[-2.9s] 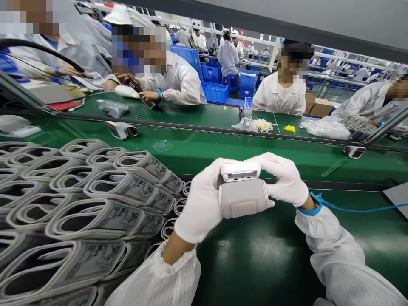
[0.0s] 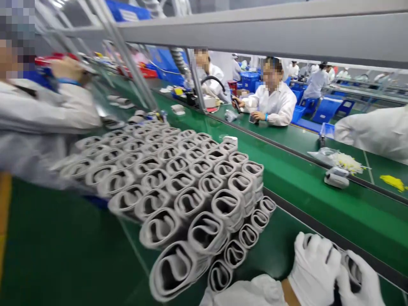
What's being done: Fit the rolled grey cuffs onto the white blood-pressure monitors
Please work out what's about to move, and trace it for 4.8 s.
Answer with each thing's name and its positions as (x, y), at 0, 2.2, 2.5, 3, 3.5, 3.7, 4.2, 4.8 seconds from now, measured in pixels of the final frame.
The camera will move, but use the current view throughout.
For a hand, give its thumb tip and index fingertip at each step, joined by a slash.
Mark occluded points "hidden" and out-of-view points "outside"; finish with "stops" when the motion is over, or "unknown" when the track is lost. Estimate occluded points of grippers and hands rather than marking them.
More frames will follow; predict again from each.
rolled grey cuff: (353, 268) (349, 264) (350, 256) (367, 265) outside outside stops
rolled grey cuff: hidden hidden (329, 247) (345, 257) stops
rolled grey cuff: (309, 241) hidden (307, 237) (324, 244) (332, 257) stops
right hand: (342, 267)/(348, 254) (346, 277)/(352, 269) (343, 257)/(357, 266) (377, 262)/(378, 265) outside/(395, 290) outside outside outside

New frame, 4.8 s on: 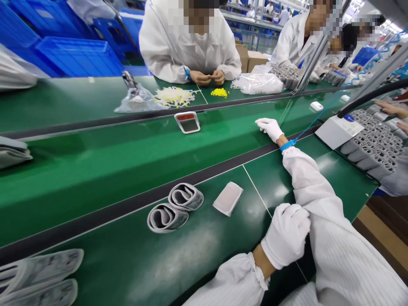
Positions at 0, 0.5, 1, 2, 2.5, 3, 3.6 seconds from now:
rolled grey cuff: (186, 197) (186, 197) (186, 197) (186, 197) (186, 197) (186, 197) (194, 187)
rolled grey cuff: (167, 218) (167, 218) (167, 218) (167, 218) (167, 218) (169, 214) (152, 211)
left hand: (302, 228)/(308, 225) (305, 231)/(302, 234) (304, 224)/(301, 227) (301, 224)/(300, 228) (281, 227)/(286, 222) (181, 216)/(157, 204) (155, 219)/(141, 229)
right hand: (256, 120)/(258, 119) (251, 128)/(245, 116) unknown

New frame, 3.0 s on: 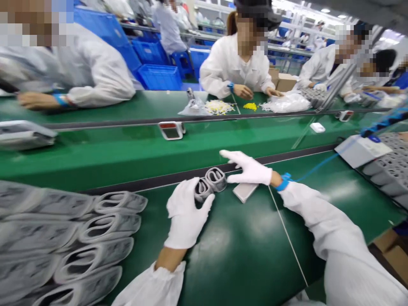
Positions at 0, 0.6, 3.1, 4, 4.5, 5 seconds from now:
rolled grey cuff: (215, 178) (222, 173) (224, 194) (227, 202) (187, 232) (215, 205)
rolled grey cuff: (202, 190) (192, 185) stops
white blood-pressure monitor: (317, 128) (317, 128) (215, 201) (182, 219) (181, 229) (184, 225)
left hand: (209, 194)/(197, 179) (193, 191)/(183, 195) (209, 220)/(220, 192) (171, 230)/(167, 201) (161, 229)/(181, 208) (160, 223)/(184, 205)
right hand: (229, 181)/(221, 156) (212, 165)/(218, 167) unknown

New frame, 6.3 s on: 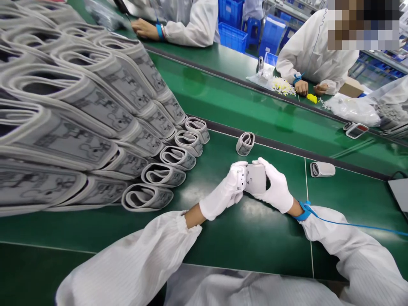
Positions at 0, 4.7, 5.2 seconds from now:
left hand: (232, 167)/(249, 164) (251, 186)/(241, 169) (252, 184)/(243, 164)
right hand: (248, 190)/(256, 160) (253, 201)/(248, 157) (249, 201)/(249, 153)

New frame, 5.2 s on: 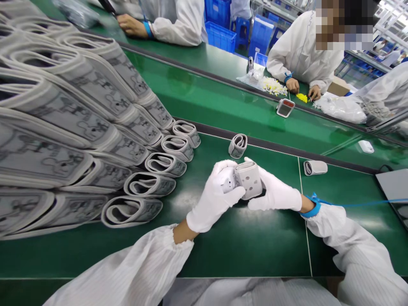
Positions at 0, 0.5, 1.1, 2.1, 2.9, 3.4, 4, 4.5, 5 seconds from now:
rolled grey cuff: (249, 179) (248, 178) (248, 179) (249, 180) (246, 185) (251, 180) (248, 185) (246, 191) (252, 181)
white blood-pressure monitor: (228, 180) (228, 184) (230, 184) (229, 185) (228, 186) (231, 183) (233, 186) (233, 184) (242, 175)
left hand: (246, 188)/(236, 167) (248, 189)/(238, 167) (249, 190)/(238, 170) (248, 192)/(239, 172) (241, 180)/(237, 172) (224, 164)/(243, 164) (229, 170)/(243, 168) (247, 187)/(240, 165) (237, 190)/(246, 161)
right hand: (244, 205)/(242, 156) (244, 197)/(243, 160) (244, 198)/(243, 165) (246, 198)/(242, 172) (237, 203)/(240, 165) (245, 194)/(248, 163) (242, 194)/(244, 167) (239, 197)/(236, 172) (243, 194)/(250, 163)

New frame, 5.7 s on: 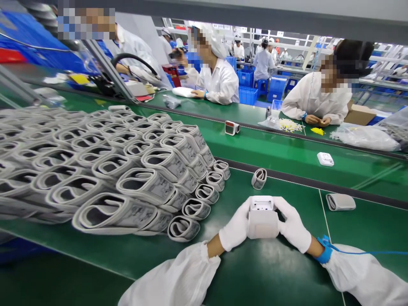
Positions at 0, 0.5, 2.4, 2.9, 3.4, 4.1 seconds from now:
rolled grey cuff: (263, 224) (262, 226) (276, 206) (284, 155) (286, 139) (286, 139)
white blood-pressure monitor: (262, 205) (261, 205) (258, 188) (279, 146) (287, 132) (287, 132)
white blood-pressure monitor: (326, 159) (326, 159) (321, 205) (349, 202) (348, 197) (245, 207)
left hand: (261, 201)/(265, 201) (261, 200)/(264, 203) (271, 197)/(258, 178) unknown
right hand: (268, 218)/(264, 203) (267, 218)/(269, 216) (300, 210)/(309, 189) (305, 220)/(307, 196) (307, 210)/(317, 190) (261, 177)/(262, 162)

